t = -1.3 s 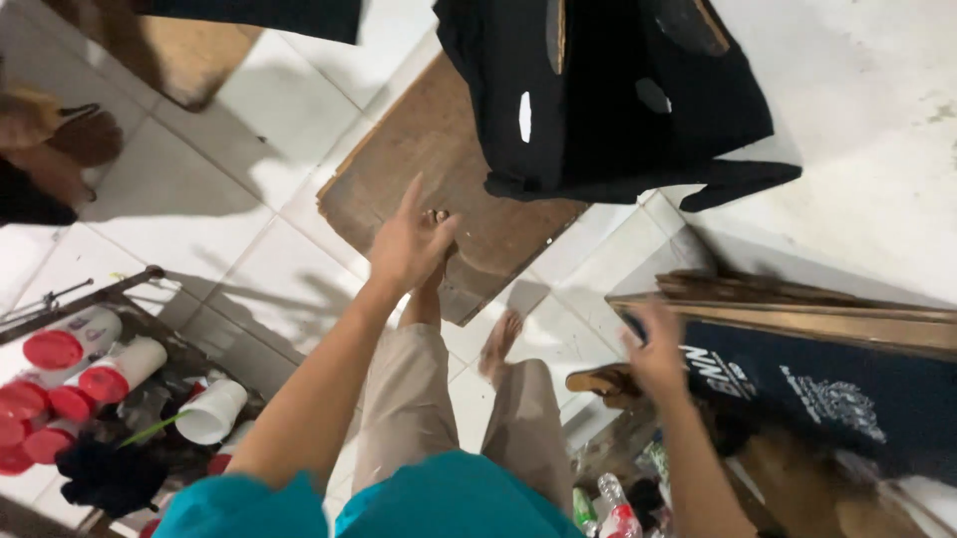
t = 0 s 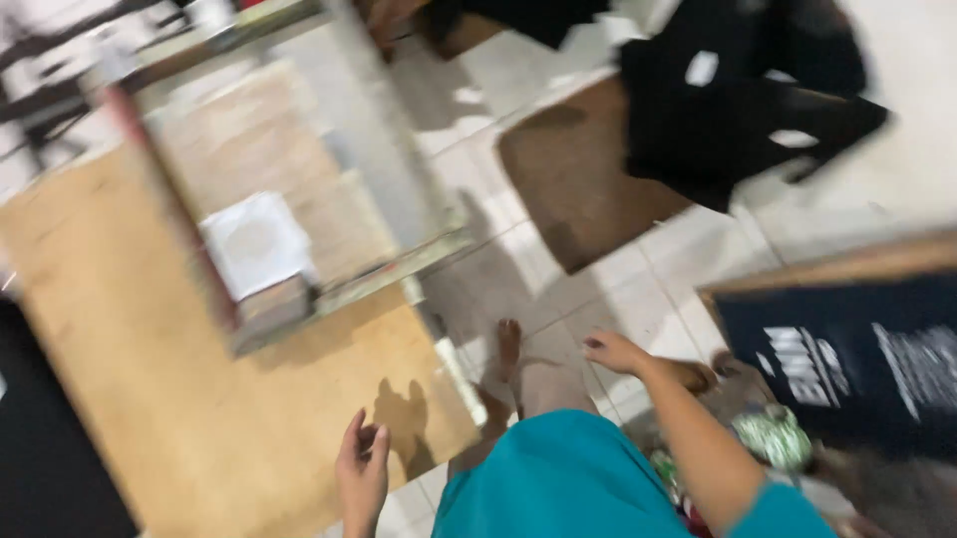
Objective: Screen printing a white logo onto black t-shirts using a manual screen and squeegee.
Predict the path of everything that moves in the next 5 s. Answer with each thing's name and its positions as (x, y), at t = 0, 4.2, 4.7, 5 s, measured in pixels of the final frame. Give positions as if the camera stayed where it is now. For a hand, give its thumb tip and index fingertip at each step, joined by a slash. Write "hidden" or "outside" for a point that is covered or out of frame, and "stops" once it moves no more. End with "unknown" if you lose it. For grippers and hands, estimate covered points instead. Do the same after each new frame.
black t-shirt on a board: (37, 441) (257, 334) (219, 322) (211, 320)
left hand: (387, 431)/(367, 411) (169, 417)/(199, 431) (156, 401)/(142, 398) (119, 337)/(74, 325)

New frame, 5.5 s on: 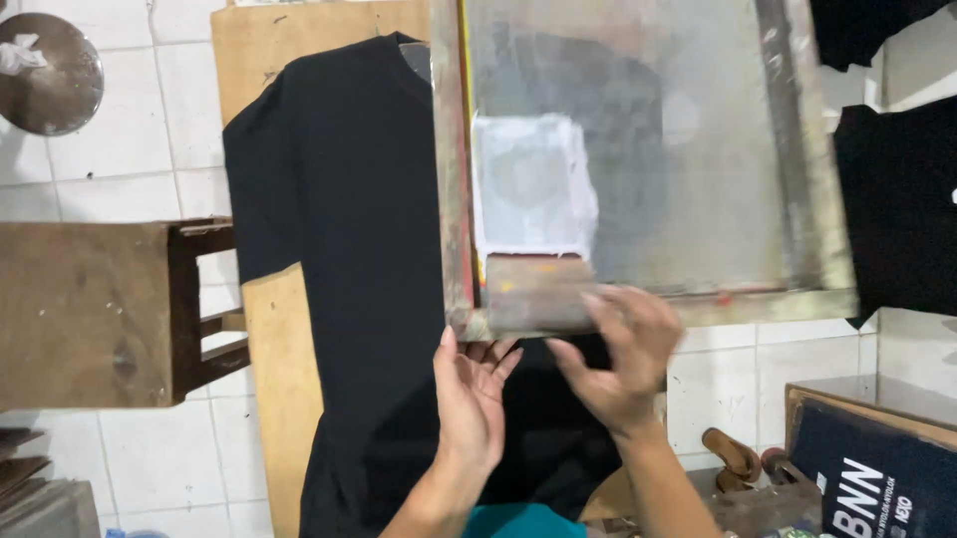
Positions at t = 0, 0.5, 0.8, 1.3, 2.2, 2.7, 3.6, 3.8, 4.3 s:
black t-shirt on a board: (456, 291) (456, 291) (453, 264) (441, 270) stops
screen printing frame: (631, 134) (613, 137) (611, 139) (608, 145) (606, 152) (609, 154) (600, 154) stops
left hand: (447, 331)/(482, 303) (405, 344)/(407, 344) (349, 385)/(318, 389) (325, 387)/(333, 426) (302, 395)/(305, 436) (309, 399)/(311, 441) (345, 433)/(303, 428) (344, 433)/(304, 423) (344, 432)/(304, 419)
right hand: (569, 335)/(615, 302) (714, 291)/(699, 276) (717, 299)/(703, 275) (712, 299)/(692, 276) (712, 296)/(695, 278) (710, 295)/(693, 277) (637, 366)/(665, 350) (601, 387)/(623, 373) (585, 380)/(621, 400)

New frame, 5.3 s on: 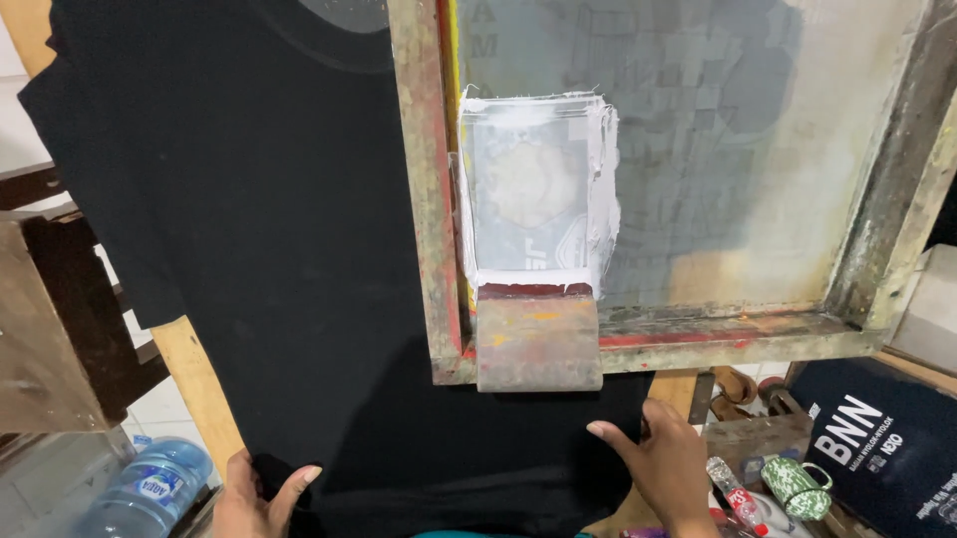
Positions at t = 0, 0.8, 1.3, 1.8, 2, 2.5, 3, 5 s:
left hand: (313, 468)/(265, 456) (310, 472)/(264, 455) (305, 467)/(254, 453) (302, 467)/(256, 452) (305, 470)/(256, 453) (308, 472)/(260, 457) (303, 436)/(243, 445) unknown
right hand: (594, 423)/(653, 443) (594, 429)/(649, 444) (592, 426)/(643, 446) (589, 426)/(644, 447) (591, 426)/(649, 449) (593, 424)/(651, 451) (593, 426)/(642, 441) (588, 447)/(640, 476)

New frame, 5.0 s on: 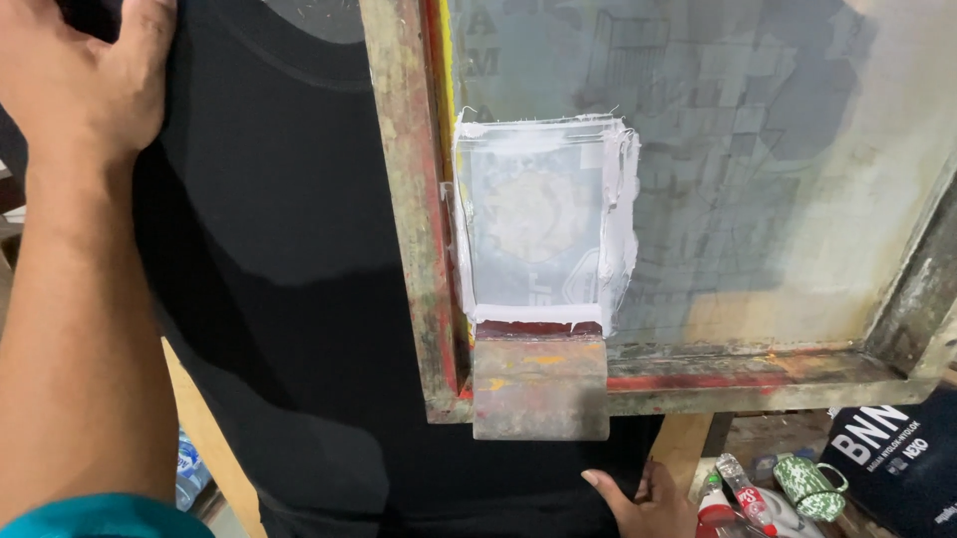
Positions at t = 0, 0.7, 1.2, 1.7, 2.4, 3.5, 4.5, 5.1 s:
right hand: (589, 467)/(642, 500) (595, 467)/(645, 488) (590, 461)/(639, 485) (590, 460)/(638, 490) (590, 463)/(645, 491) (589, 467)/(643, 489) (587, 468)/(639, 477) (590, 470)/(646, 485)

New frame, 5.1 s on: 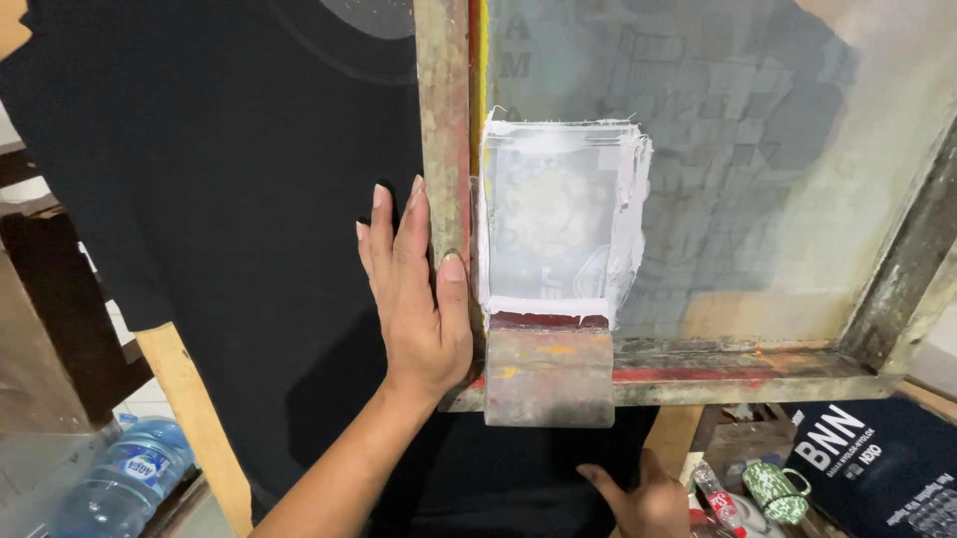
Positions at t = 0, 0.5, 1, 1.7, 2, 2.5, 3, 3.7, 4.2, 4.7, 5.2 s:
small squeegee: (549, 374) (549, 374) (549, 374) (549, 374) (549, 374) (549, 374) (541, 376) (546, 366) (545, 164) (546, 260) (546, 311)
left hand: (449, 260)/(417, 195) (443, 266)/(414, 199) (398, 180)/(363, 113) outside unknown
right hand: (585, 467)/(637, 481) (581, 464)/(630, 484) (585, 462)/(627, 484) (586, 463)/(642, 492) (587, 465)/(641, 490) (606, 464)/(643, 474) (550, 420)/(548, 385) (572, 387)/(550, 358) (595, 197)/(598, 192) (593, 291)/(561, 258) (580, 326)/(557, 311)

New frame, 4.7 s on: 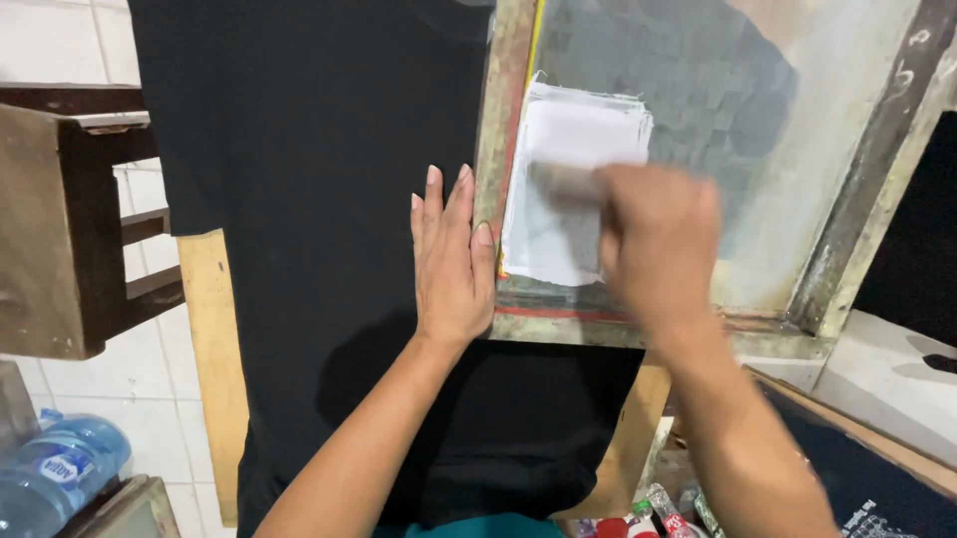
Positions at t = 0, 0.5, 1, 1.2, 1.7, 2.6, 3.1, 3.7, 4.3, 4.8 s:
black t-shirt on a board: (431, 254) (431, 254) (431, 254) (431, 254) (431, 254) (431, 254) (424, 235) (420, 243) (521, 365) (627, 535)
screen printing frame: (695, 131) (695, 131) (695, 131) (695, 131) (695, 131) (695, 131) (703, 140) (743, 137) (747, 103) (706, 106)
small squeegee: (583, 187) (572, 242) (586, 152) (574, 238) (586, 117) (560, 314) (562, 320) (568, 339) (577, 305) (551, 334)
left hand: (479, 230)/(467, 176) (485, 226)/(469, 173) (486, 225)/(470, 173) (488, 224)/(472, 171) (478, 224)/(467, 172) (485, 286)/(456, 262) (493, 272)/(484, 286) (491, 320)/(471, 306) (456, 267)/(456, 305) (469, 312)/(480, 323)
right hand: (622, 208)/(601, 177) (600, 254)/(584, 236) (612, 171)/(600, 153) (601, 253)/(583, 232) (625, 142)/(611, 119) (576, 409)/(606, 360) (611, 450)/(631, 402) (588, 379)/(592, 372) outside outside

